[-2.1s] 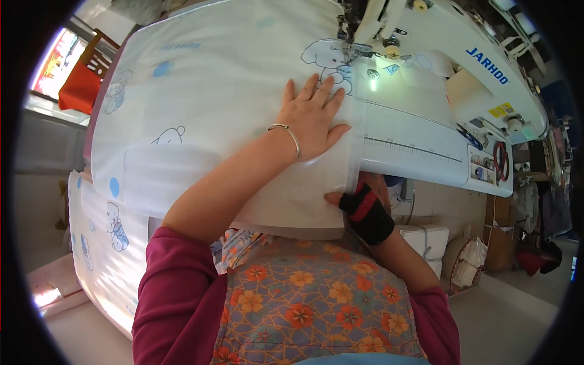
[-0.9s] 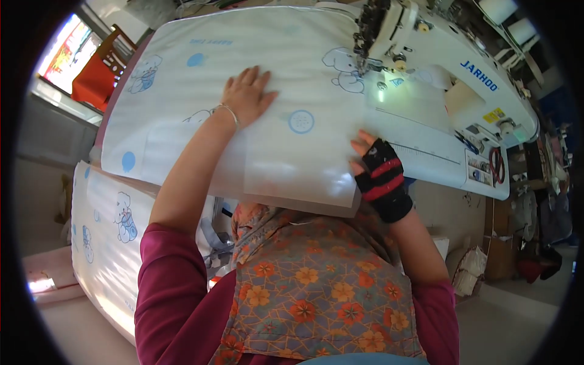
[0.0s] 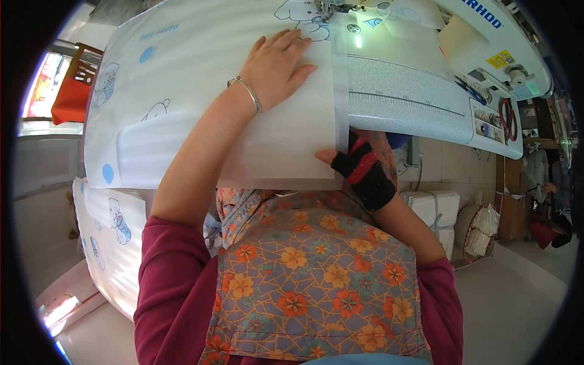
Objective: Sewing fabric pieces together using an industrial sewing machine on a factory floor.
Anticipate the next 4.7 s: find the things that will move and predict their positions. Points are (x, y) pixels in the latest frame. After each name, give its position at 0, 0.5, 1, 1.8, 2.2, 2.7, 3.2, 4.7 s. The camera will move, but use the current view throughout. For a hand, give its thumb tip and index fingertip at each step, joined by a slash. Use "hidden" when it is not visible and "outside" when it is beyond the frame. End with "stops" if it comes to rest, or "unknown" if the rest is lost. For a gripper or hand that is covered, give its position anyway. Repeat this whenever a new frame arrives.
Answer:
white cartoon-printed fabric sheet with translucent panel: (212, 89) (208, 82) (184, 64) (206, 91) (202, 79) (208, 49) (214, 23) (175, 87)
left hand: (311, 69)/(309, 42) (331, 74)/(325, 45) (329, 73)/(322, 43) (292, 146)/(301, 128) (249, 145)/(256, 123) (234, 116)/(244, 92) (222, 70)/(242, 50) (267, 91)/(260, 94)
right hand: (320, 152)/(321, 131) (320, 148)/(317, 137) (326, 141)/(328, 125) (360, 127)/(360, 115) (342, 130)/(330, 123) (329, 131)/(329, 93) (321, 92)/(324, 56) (328, 83)/(333, 60)

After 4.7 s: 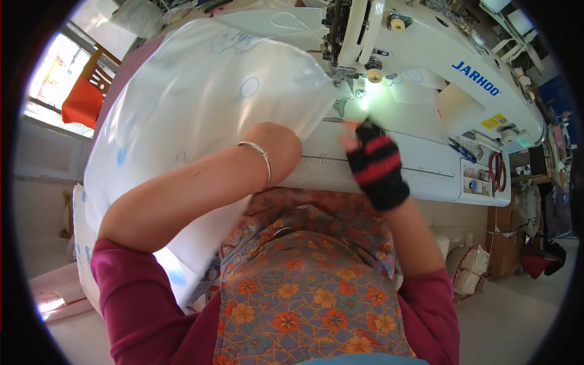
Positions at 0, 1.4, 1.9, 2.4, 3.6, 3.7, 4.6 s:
white cartoon-printed fabric sheet with translucent panel: (196, 128) (227, 192) (234, 179) (236, 161) (250, 159) (305, 173) (340, 188)
left hand: (282, 147)/(274, 147) (333, 107)/(333, 85) (328, 109)/(334, 96) (317, 102)/(332, 96) (312, 88)/(324, 81) (315, 101)/(327, 90) (332, 116)/(327, 90)
right hand: (338, 147)/(345, 126) (295, 220)/(295, 206) (316, 216)/(311, 203) (314, 217)/(308, 198) (390, 184)/(395, 161) (433, 147)/(437, 125) (367, 141)/(349, 129)

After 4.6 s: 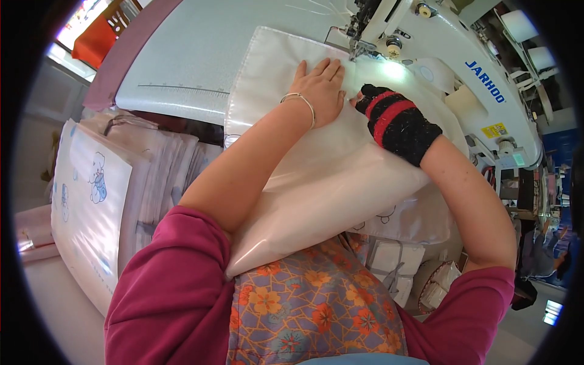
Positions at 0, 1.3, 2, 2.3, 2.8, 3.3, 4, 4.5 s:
white cartoon-printed fabric sheet with translucent panel: (333, 160) (314, 122) (303, 109) (284, 92) (265, 100) (279, 101) (288, 94) (276, 92)
left hand: (339, 89)/(339, 66) (223, 113)/(227, 75) (155, 87)/(159, 90) (159, 35)/(163, 38) (132, 77)/(135, 73) (254, 78)/(245, 50) (267, 54)/(267, 34) (323, 103)/(321, 70)
right hand: (370, 118)/(354, 104) (370, 100)/(355, 79) (362, 96)/(358, 86) (355, 92)/(347, 77) (362, 100)/(349, 84) (362, 103)/(347, 85) (414, 171)/(421, 169) (409, 111)/(415, 87)

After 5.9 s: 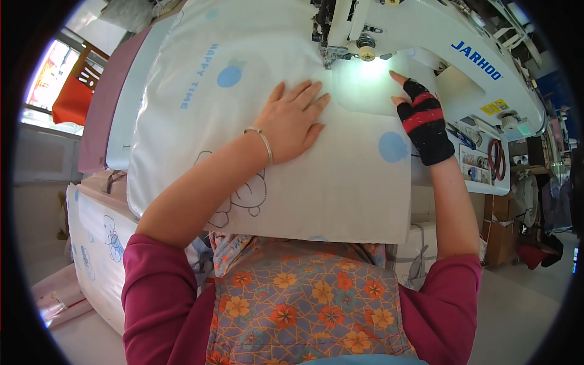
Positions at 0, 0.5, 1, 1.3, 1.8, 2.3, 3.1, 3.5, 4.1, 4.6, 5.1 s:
white cartoon-printed fabric sheet with translucent panel: (274, 96) (268, 91) (267, 74) (276, 59) (290, 50) (295, 46) (281, 50) (281, 50) (257, 55) (232, 61) (226, 73)
right hand: (394, 100)/(392, 73) (363, 126)/(345, 113) (365, 113)/(343, 99) (355, 109)/(338, 94) (347, 110)/(337, 93) (354, 133)/(338, 111) (327, 110)/(324, 85) (330, 102)/(339, 73) (344, 93)/(345, 72) (339, 131)/(323, 114) (340, 161)/(327, 148)

